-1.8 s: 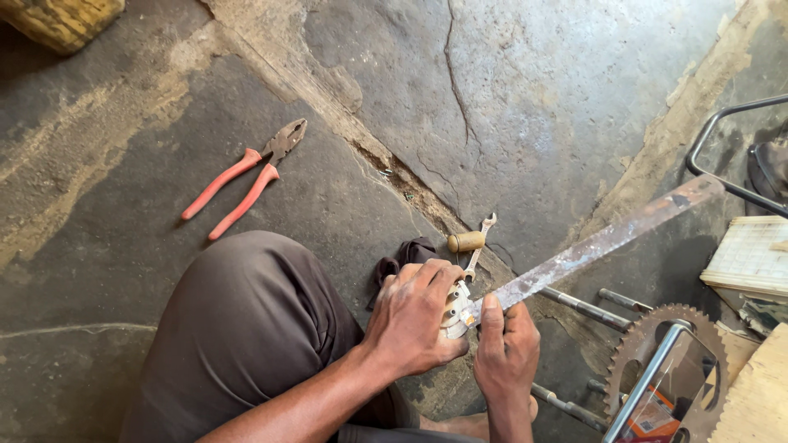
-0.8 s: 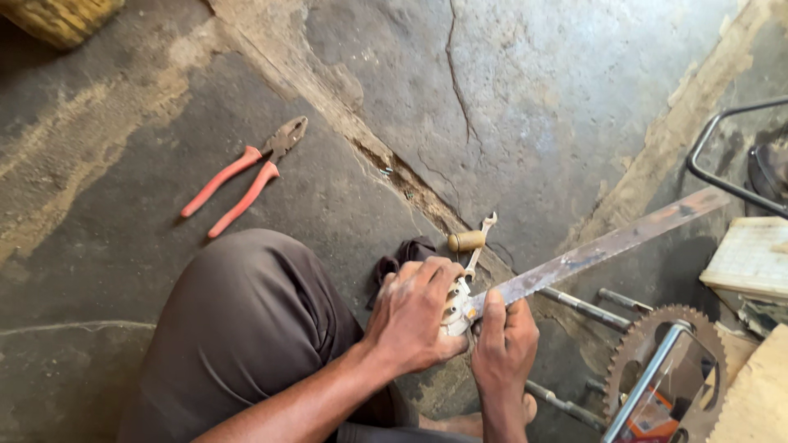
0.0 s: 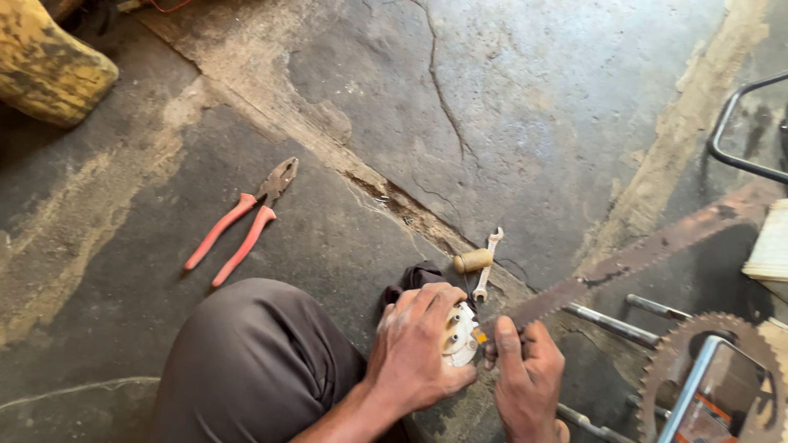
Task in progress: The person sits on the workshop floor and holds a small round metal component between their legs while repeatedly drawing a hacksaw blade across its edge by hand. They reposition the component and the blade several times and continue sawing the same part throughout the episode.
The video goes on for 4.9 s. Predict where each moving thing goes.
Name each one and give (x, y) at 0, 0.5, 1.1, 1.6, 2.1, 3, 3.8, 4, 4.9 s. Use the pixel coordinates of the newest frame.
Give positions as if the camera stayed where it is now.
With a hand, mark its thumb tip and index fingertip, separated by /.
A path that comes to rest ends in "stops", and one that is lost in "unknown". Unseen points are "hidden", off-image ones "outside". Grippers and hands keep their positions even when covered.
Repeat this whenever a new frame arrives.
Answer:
rusty hacksaw blade: (625, 262) (593, 253) (586, 259) (591, 279) (595, 270) (585, 270) (595, 264) (592, 260) (581, 269)
left hand: (469, 363)/(460, 294) (443, 372)/(464, 309) (447, 370)/(461, 308) (456, 374)/(466, 312) stops
right hand: (505, 323)/(498, 339) (486, 306)/(483, 324) (486, 310)/(484, 326) (494, 318)/(489, 330) (494, 317)/(488, 332) (492, 322)/(486, 332) (493, 322)/(493, 335) (493, 319)/(490, 334) (487, 325)/(485, 344)

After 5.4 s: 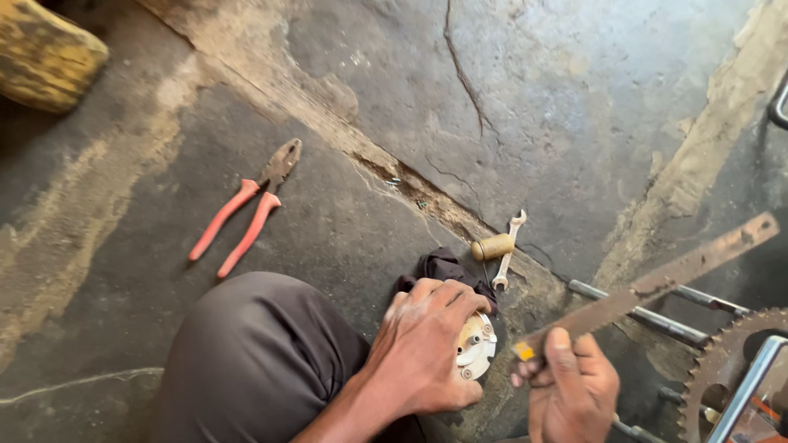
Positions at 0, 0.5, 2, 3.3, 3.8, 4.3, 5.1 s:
rusty hacksaw blade: (644, 288) (649, 243) (623, 261) (639, 259) (624, 262) (649, 269) (645, 279)
left hand: (470, 385)/(483, 308) (457, 376)/(482, 316) (476, 353)/(483, 313) (478, 357)/(484, 309) (480, 362)/(483, 311) (480, 361)/(485, 311) (475, 373)/(478, 295)
right hand: (562, 337)/(545, 340) (513, 318)/(508, 329) (507, 315)/(503, 322) (518, 313)/(515, 320) (517, 315)/(509, 322) (513, 317)/(505, 323) (539, 319)/(528, 328)

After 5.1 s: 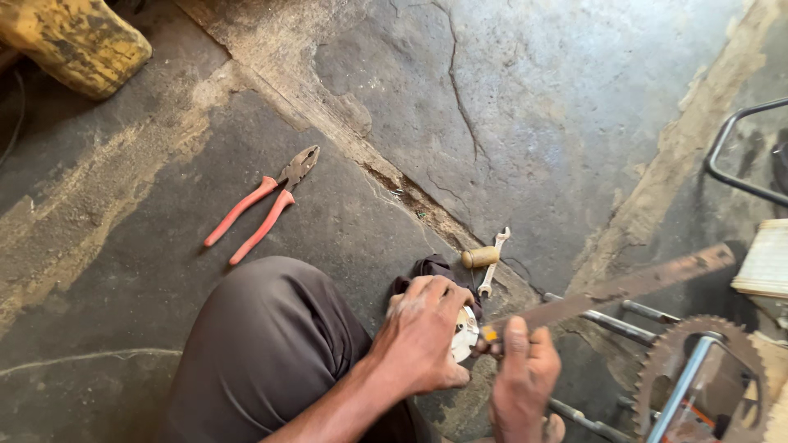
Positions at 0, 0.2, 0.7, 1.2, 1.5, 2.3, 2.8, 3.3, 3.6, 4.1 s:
rusty hacksaw blade: (607, 293) (600, 300) (603, 277) (592, 277) (590, 276) (587, 257) (582, 251) (581, 267) (597, 261) (586, 274)
left hand: (459, 369)/(466, 299) (461, 373)/(469, 304) (462, 369)/(470, 314) (462, 367)/(472, 319) (461, 370)/(471, 319) (463, 373)/(477, 287) (459, 377)/(481, 284) (457, 373)/(475, 282) (463, 378)/(478, 286) (471, 367)/(475, 281)
right hand: (517, 326)/(506, 335) (528, 332)/(514, 339) (493, 335)/(488, 345) (490, 335)/(485, 337) (492, 331)/(487, 333) (490, 323)/(490, 333) (487, 323)/(484, 313) (487, 327)/(483, 323) (495, 325)/(494, 327) (498, 325)/(493, 336)

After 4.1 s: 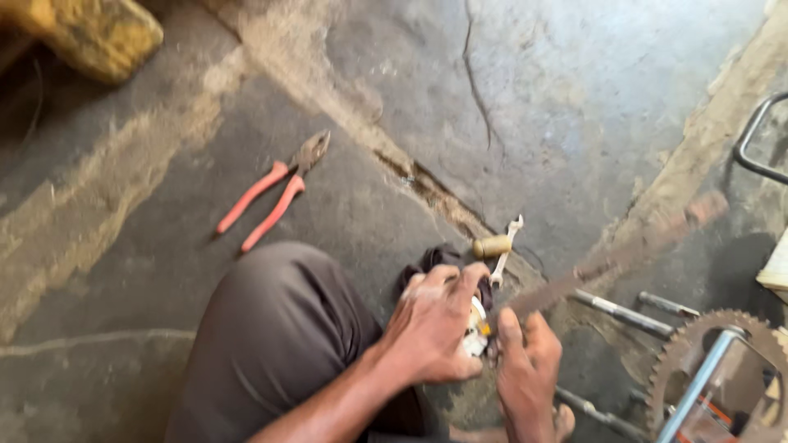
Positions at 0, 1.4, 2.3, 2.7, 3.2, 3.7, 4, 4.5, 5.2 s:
rusty hacksaw blade: (602, 266) (590, 267) (580, 262) (581, 266) (599, 262) (598, 259) (595, 259) (585, 257) (588, 255)
left hand: (481, 357)/(486, 270) (466, 355)/(479, 302) (467, 355)/(480, 304) (468, 354)/(479, 304) (466, 353)/(478, 302) (459, 360)/(476, 296) (465, 358)/(479, 298) (463, 363)/(483, 298) (467, 357)/(483, 297)
right hand: (509, 315)/(503, 326) (500, 314)/(491, 321) (498, 313)/(490, 322) (497, 313)/(490, 324) (497, 311)/(498, 327) (497, 309)/(496, 324) (495, 313)/(493, 315) (493, 310)/(493, 313) (498, 314)/(497, 325)

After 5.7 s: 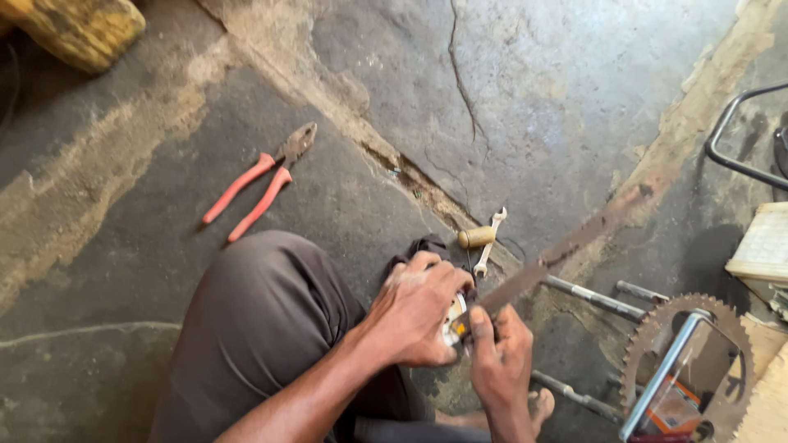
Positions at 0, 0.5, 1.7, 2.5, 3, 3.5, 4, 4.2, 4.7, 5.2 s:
rusty hacksaw blade: (560, 255) (632, 274) (579, 251) (569, 250) (568, 245) (567, 244) (587, 240) (593, 253) (617, 272) (608, 263)
left hand: (455, 337)/(467, 288) (446, 350)/(467, 290) (447, 346)/(459, 293) (448, 340)/(459, 291) (446, 340)/(459, 290) (444, 337)/(457, 265) (448, 348)/(479, 277) (449, 344)/(480, 275) (456, 340)/(469, 258) (455, 346)/(454, 246)
right hand: (479, 306)/(476, 316) (516, 297)/(510, 308) (477, 304)/(473, 317) (474, 297)/(476, 313) (475, 296)/(477, 310) (473, 295)/(470, 305) (482, 292)/(485, 311) (482, 300)/(477, 304) (516, 300)/(506, 307) (496, 306)/(486, 313)

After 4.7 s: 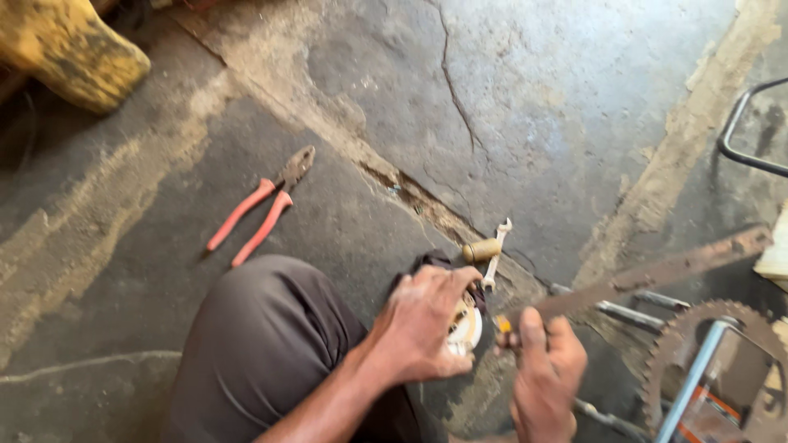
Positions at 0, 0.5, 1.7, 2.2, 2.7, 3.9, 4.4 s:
rusty hacksaw blade: (632, 279) (623, 270) (631, 283) (604, 263) (623, 271) (678, 270) (639, 232)
left hand: (466, 359)/(474, 272) (465, 365)/(458, 261) (459, 353)/(467, 268) (473, 370)/(462, 269) (450, 383)/(445, 270) (468, 370)/(468, 281) (465, 370)/(474, 292)
right hand: (528, 314)/(518, 322) (508, 321)/(499, 329) (519, 317)/(509, 324) (508, 300)/(497, 314) (514, 288)/(502, 298) (521, 305)/(515, 311) (498, 305)/(506, 311)

